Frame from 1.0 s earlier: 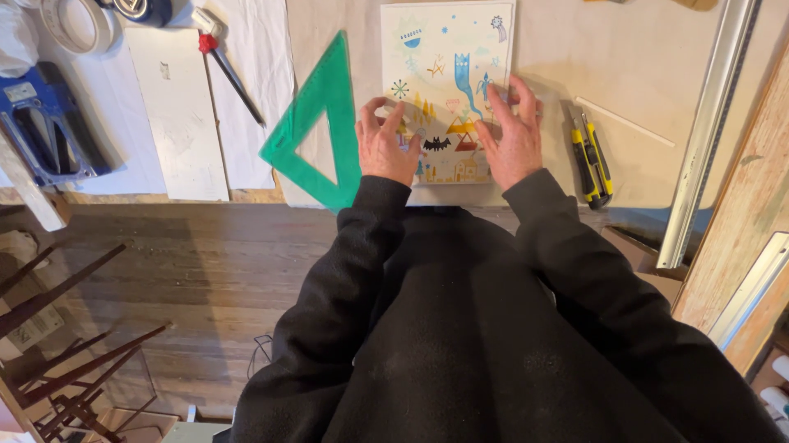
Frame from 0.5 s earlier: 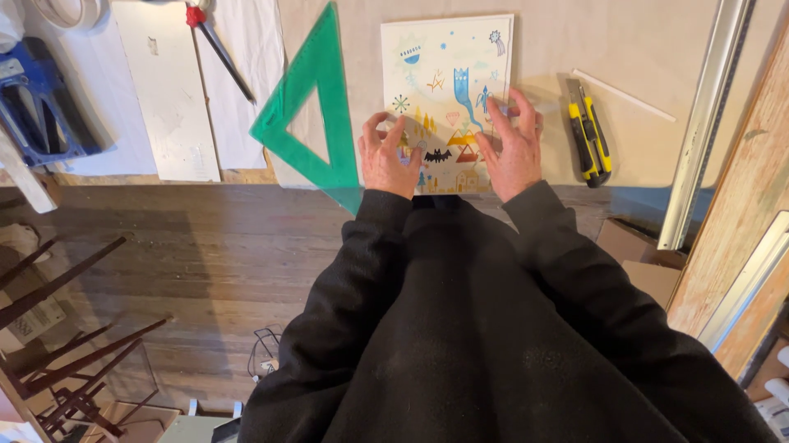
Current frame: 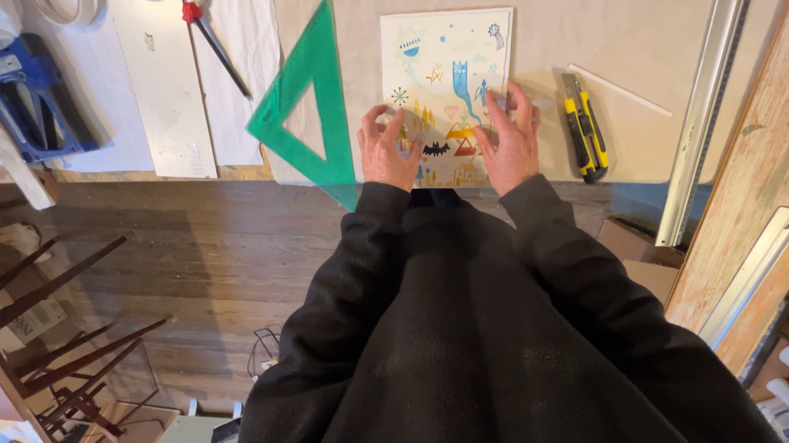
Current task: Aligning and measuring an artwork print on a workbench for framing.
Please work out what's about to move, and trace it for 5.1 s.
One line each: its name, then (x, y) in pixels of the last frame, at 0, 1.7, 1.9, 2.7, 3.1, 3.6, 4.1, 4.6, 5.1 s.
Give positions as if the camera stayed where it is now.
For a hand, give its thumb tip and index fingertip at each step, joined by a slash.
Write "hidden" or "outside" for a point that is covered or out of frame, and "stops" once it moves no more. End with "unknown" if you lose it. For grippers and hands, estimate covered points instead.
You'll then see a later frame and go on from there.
green triangular set square: (309, 105) (307, 79) (308, 78) outside outside stops
yellow and black utility knife: (584, 130) hidden outside outside stops
colorful illustrated art print: (445, 100) (474, 135) (474, 135) (474, 135) (474, 135) (474, 135) (474, 135) (461, 131) (461, 137)
left hand: (419, 145)/(402, 110) (345, 103)/(316, 71) (348, 107)/(316, 67) (454, 16)/outside (469, 47)/outside (417, 163)/(380, 139) (426, 161)/(393, 131) (432, 165)/(406, 136) (432, 168)/(428, 136)

